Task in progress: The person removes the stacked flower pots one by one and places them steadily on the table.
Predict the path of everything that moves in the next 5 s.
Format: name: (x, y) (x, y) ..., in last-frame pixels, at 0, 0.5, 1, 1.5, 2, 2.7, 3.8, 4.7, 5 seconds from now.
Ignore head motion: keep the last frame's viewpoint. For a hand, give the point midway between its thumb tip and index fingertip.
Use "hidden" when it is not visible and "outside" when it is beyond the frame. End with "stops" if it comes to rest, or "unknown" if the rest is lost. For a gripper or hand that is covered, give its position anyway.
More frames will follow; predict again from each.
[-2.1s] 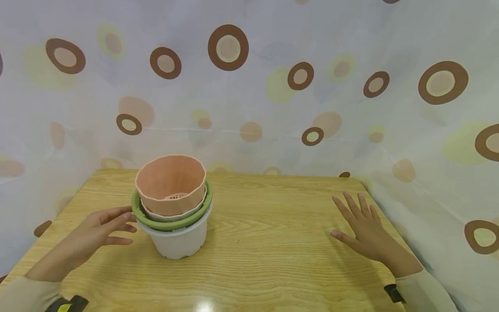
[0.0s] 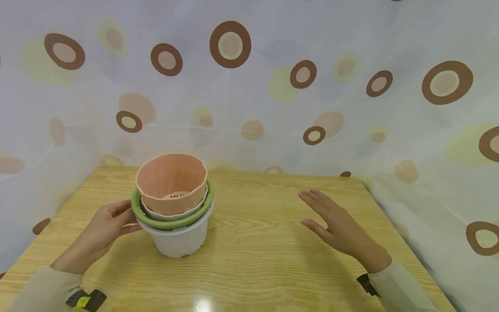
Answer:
right hand: (306, 206) (285, 207) (260, 202) (237, 197) (219, 194) (203, 197) (192, 198) (198, 199) (198, 199)

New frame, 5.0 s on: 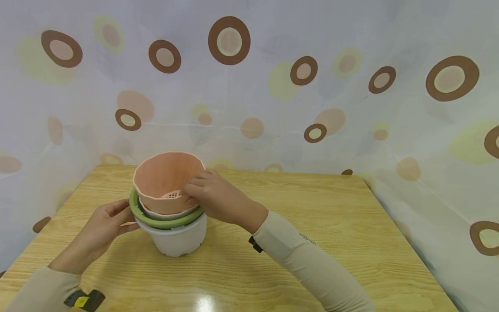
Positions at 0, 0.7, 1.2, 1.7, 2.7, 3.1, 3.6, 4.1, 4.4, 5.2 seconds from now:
peach flower pot: (169, 183) (168, 182) (168, 179) (168, 176) (170, 162) (173, 157) (182, 154) (194, 152) (201, 153) (223, 156)
right hand: (197, 199) (198, 194) (195, 192) (195, 189) (199, 173) (200, 172) (209, 168) (219, 166) (225, 166) (242, 169)

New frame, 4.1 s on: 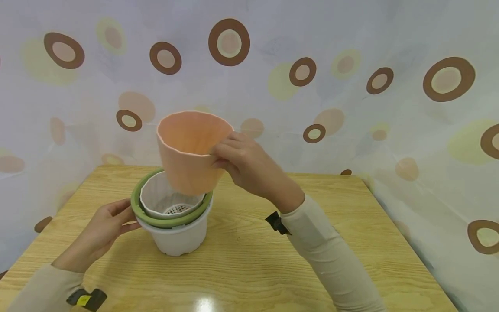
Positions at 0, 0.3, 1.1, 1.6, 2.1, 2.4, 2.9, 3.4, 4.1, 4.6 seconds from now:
peach flower pot: (194, 152) (201, 153) (222, 156) (236, 156) (254, 158) (266, 161) (283, 168) (299, 179) (315, 192) (326, 200)
right hand: (219, 165) (225, 166) (242, 168) (256, 169) (270, 170) (282, 172) (298, 179) (309, 189) (324, 200) (336, 208)

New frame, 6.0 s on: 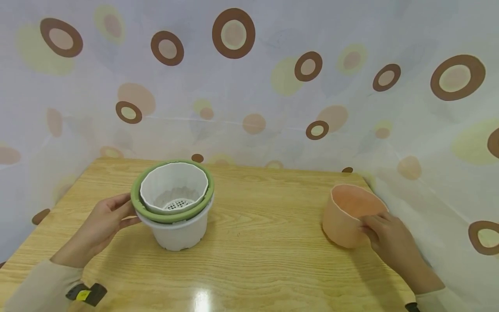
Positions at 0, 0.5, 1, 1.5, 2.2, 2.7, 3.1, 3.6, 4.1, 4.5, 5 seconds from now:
right hand: (360, 223) (360, 226) (359, 228) (359, 228) (353, 225) (351, 218) (348, 215) (337, 211) (322, 207) (305, 206) (284, 201)

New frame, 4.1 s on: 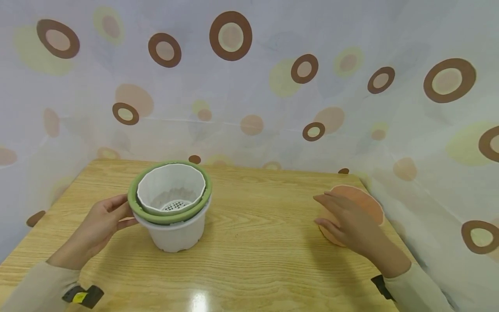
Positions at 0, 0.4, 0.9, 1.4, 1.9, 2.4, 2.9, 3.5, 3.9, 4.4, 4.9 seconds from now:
right hand: (318, 207) (302, 206) (281, 202) (264, 201) (250, 200) (235, 200) (224, 199) (208, 199) (197, 199) (193, 198) (186, 198)

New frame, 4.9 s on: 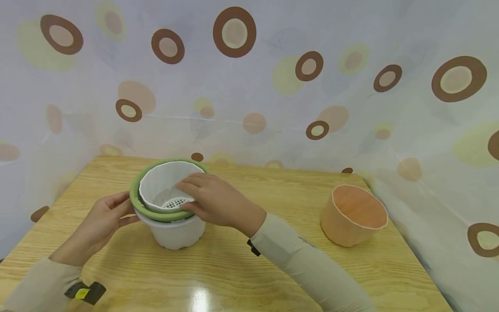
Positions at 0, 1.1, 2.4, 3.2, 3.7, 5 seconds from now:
right hand: (188, 196) (185, 207) (196, 208) (197, 204) (197, 204) (191, 198)

